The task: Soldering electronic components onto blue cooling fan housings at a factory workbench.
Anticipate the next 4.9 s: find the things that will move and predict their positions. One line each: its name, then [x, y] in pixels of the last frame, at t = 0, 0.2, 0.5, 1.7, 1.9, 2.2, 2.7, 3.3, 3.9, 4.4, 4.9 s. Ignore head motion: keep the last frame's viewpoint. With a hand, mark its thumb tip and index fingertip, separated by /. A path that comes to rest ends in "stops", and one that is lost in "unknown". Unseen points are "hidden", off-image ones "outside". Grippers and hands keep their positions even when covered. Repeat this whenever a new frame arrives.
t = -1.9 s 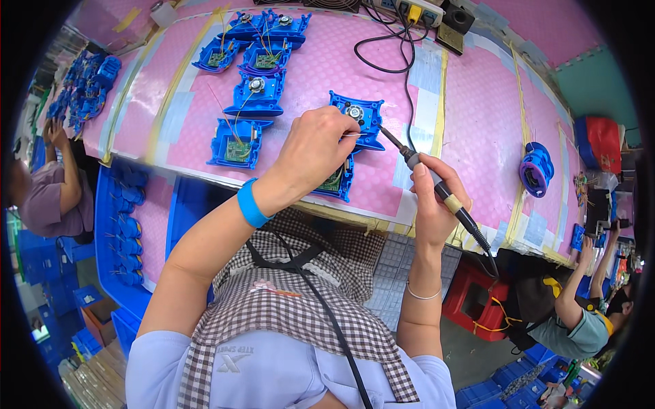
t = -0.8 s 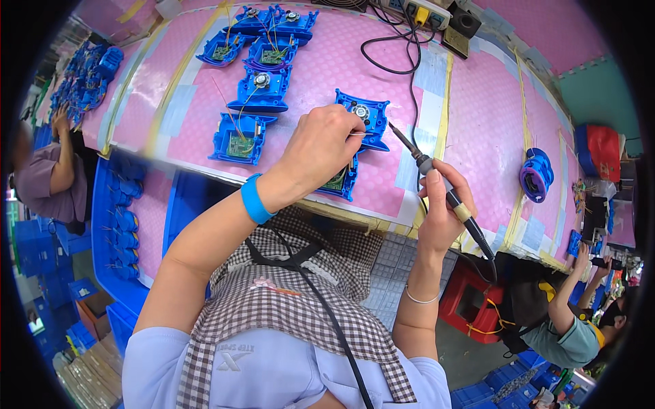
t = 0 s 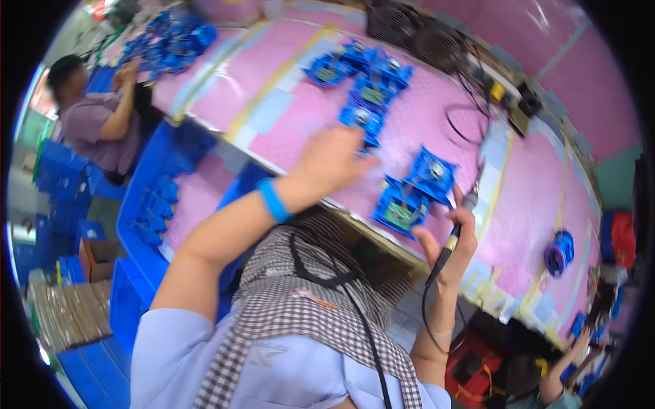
soldering iron: [457, 227] [441, 219] [443, 219] [364, 93] [515, 235] [556, 271] [492, 231] [445, 217] [462, 201] [463, 200] [478, 234]
blue housing with wired halves: [358, 125] [335, 118] [214, 43] hidden hidden hidden hidden hidden hidden hidden hidden
bunch of wired blue housings: [360, 70] [360, 70] [360, 70] [360, 70] [360, 70] [360, 70] [379, 75] [285, 46] stops
blue housing half with speaker: [563, 247] [563, 247] [563, 247] [563, 247] [563, 247] [565, 244] [481, 181] [425, 170] [420, 158] [436, 151] [410, 160]
blue housing half with circuit board: [555, 259] [555, 259] [555, 259] [555, 259] [555, 259] [556, 253] [469, 200] [416, 194] [417, 184] [360, 197] [377, 198]
left hand: [369, 157]/[355, 145] [322, 132]/[317, 123] [216, 53]/[219, 53] [229, 78]/[225, 69] [201, 68]/[207, 65] [191, 94]/[199, 92] [377, 79]/[365, 62] [315, 51]/[311, 44] [403, 186]/[381, 177] [339, 207]/[320, 203] [338, 143]/[337, 147]
right hand: [415, 228]/[448, 217] [394, 233]/[431, 214] [397, 237]/[432, 220] [326, 93]/[348, 90] [504, 202]/[513, 216] [551, 258]/[563, 262] [481, 217]/[489, 220] [433, 213]/[436, 206] [438, 177]/[458, 177] [440, 182]/[459, 191] [454, 222]/[468, 214]

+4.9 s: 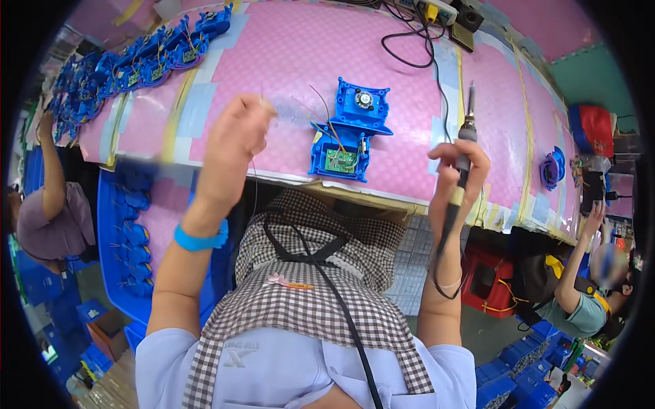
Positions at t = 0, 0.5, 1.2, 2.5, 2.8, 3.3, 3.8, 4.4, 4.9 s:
soldering iron: [464, 164] [438, 147] [437, 153] [415, 166] [435, 168] [431, 164] [442, 162] [434, 159] [434, 163]
left hand: [281, 117]/[281, 121] [335, 103]/[338, 95] [105, 53]/[109, 49] [339, 108]/[341, 101] [350, 111]/[349, 109] [359, 110]/[360, 108] [312, 105]/[304, 96] [365, 118]/[361, 110] [363, 119]/[358, 114]
right hand: [435, 159]/[446, 145] [431, 148]/[431, 144] [429, 147]/[427, 135] [396, 155]/[401, 142] [412, 156]/[417, 144] [411, 152]/[415, 142] [423, 151]/[426, 141] [417, 149]/[420, 141] [415, 151]/[418, 141]

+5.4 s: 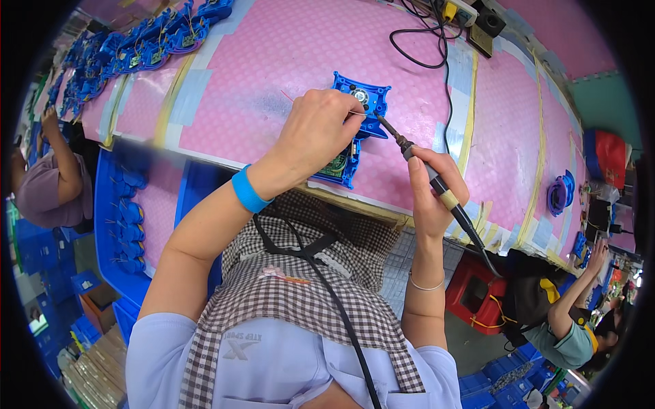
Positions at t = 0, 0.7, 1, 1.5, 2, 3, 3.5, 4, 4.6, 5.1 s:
soldering iron: [430, 174] [434, 178] [429, 176] [442, 180] [449, 181] [418, 169] [419, 168] [439, 175] [476, 206] [537, 232]
blue housing half with circuit board: [338, 165] [338, 165] [338, 165] [338, 165] [338, 165] [338, 165] [338, 165] [338, 165] [338, 165] [375, 159]
left hand: [360, 115]/[355, 113] [360, 116]/[355, 116] [361, 116]/[356, 116] [359, 116]/[355, 116] [300, 91]/[294, 88] [347, 112]/[343, 107] [345, 112]/[343, 105] [345, 111]/[344, 103] [343, 111]/[341, 107] [359, 142]/[346, 119]
right hand: [411, 160]/[417, 149] [416, 161]/[419, 151] [412, 161]/[415, 151] [427, 166]/[432, 155] [436, 169]/[440, 155] [398, 153]/[403, 144] [398, 152]/[404, 141] [421, 160]/[427, 150] [469, 199]/[474, 187] [539, 213]/[541, 207]

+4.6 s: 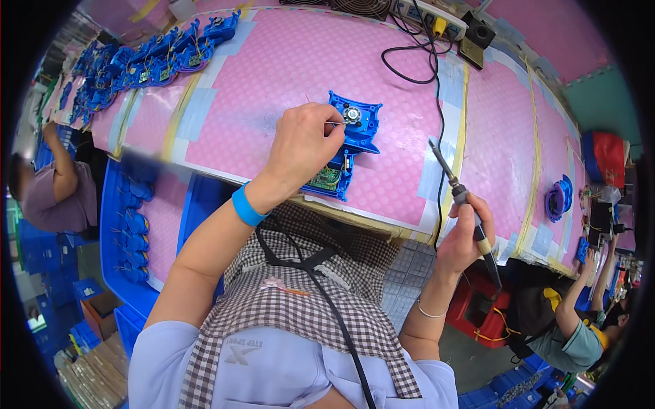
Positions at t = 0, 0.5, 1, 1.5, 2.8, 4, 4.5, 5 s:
soldering iron: [469, 215] [534, 238] [548, 215] [413, 145] [427, 176] [392, 177] [418, 181] [409, 177]
blue housing half with speaker: [355, 121] [360, 121] [126, 109] hidden [115, 106] stops
blue housing half with circuit board: [329, 178] [340, 166] [116, 134] hidden [108, 135] stops
blue housing half with speaker: [563, 193] [563, 193] [553, 165] [335, 122] [336, 112] stops
blue housing half with circuit board: [554, 202] [554, 202] [545, 182] [350, 133] [307, 166] stops
left hand: [338, 128]/[336, 124] [353, 157]/[340, 135] [134, 135]/[133, 122] [119, 107]/[124, 115] [260, 128]/[257, 129] [325, 114]/[327, 107] [332, 120]/[337, 114] [343, 118]/[346, 112]
right hand: [462, 208]/[466, 196] [535, 218]/[537, 213] [549, 186]/[558, 186] [374, 127]/[392, 119] [399, 164]/[412, 149] [372, 169]/[377, 155] [396, 167]/[400, 157] [388, 165]/[391, 155]

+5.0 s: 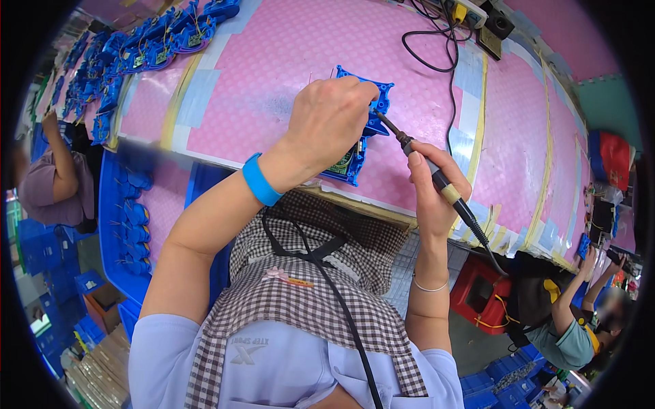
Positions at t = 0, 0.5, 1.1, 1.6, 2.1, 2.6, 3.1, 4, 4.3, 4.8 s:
soldering iron: [432, 170] [432, 172] [431, 172] [431, 172] [442, 179] [444, 181] [440, 178] [438, 182] [432, 173] [421, 164]
left hand: [363, 103]/[366, 97] [330, 93]/[323, 87] [355, 114]/[354, 106] [356, 112]/[354, 108] [358, 113]/[355, 106] [353, 110]/[353, 111] [353, 100]/[349, 97] [333, 101]/[323, 99] [351, 104]/[344, 98] [347, 105]/[344, 102]
right hand: [410, 156]/[414, 145] [410, 157]/[414, 147] [410, 157]/[414, 146] [410, 158]/[415, 147] [419, 163]/[423, 152] [425, 168]/[432, 155] [420, 170]/[431, 156] [417, 168]/[425, 154] [411, 158]/[417, 147] [398, 149]/[404, 138]

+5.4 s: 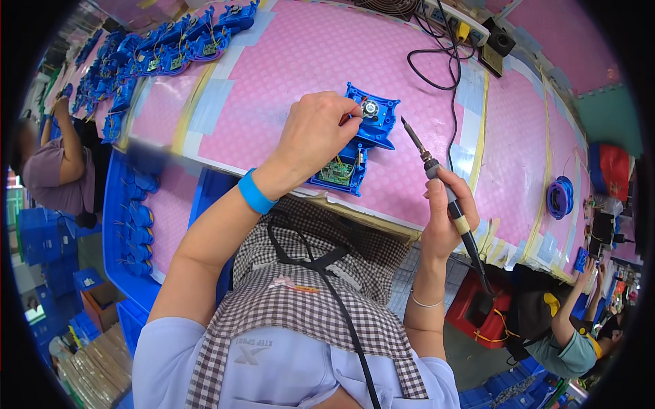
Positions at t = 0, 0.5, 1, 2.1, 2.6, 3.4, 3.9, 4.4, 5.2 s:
soldering iron: [448, 196] [421, 179] [440, 188] [524, 210] [553, 220] [458, 146] [425, 163] [465, 201] [429, 193]
blue housing half with speaker: [565, 194] [565, 194] [565, 194] [565, 194] [562, 183] [404, 113] [400, 122] [375, 125] [375, 125]
blue housing half with circuit board: [556, 200] [556, 200] [556, 200] [556, 200] [551, 191] [360, 172] [354, 168] [352, 179] [352, 179]
left hand: [355, 120]/[353, 116] [354, 119]/[351, 116] [358, 114]/[354, 102] [131, 108]/[126, 103] [188, 95]/[194, 115] [351, 164]/[321, 166] [340, 161]/[314, 166] [291, 104]/[300, 108] [355, 126]/[355, 122]
right hand: [432, 180]/[439, 168] [402, 166]/[406, 154] [420, 174]/[426, 164] [519, 215]/[525, 199] [555, 198]/[564, 203] [428, 117]/[442, 114] [402, 152]/[413, 147] [452, 189]/[457, 171] [409, 180]/[414, 165]

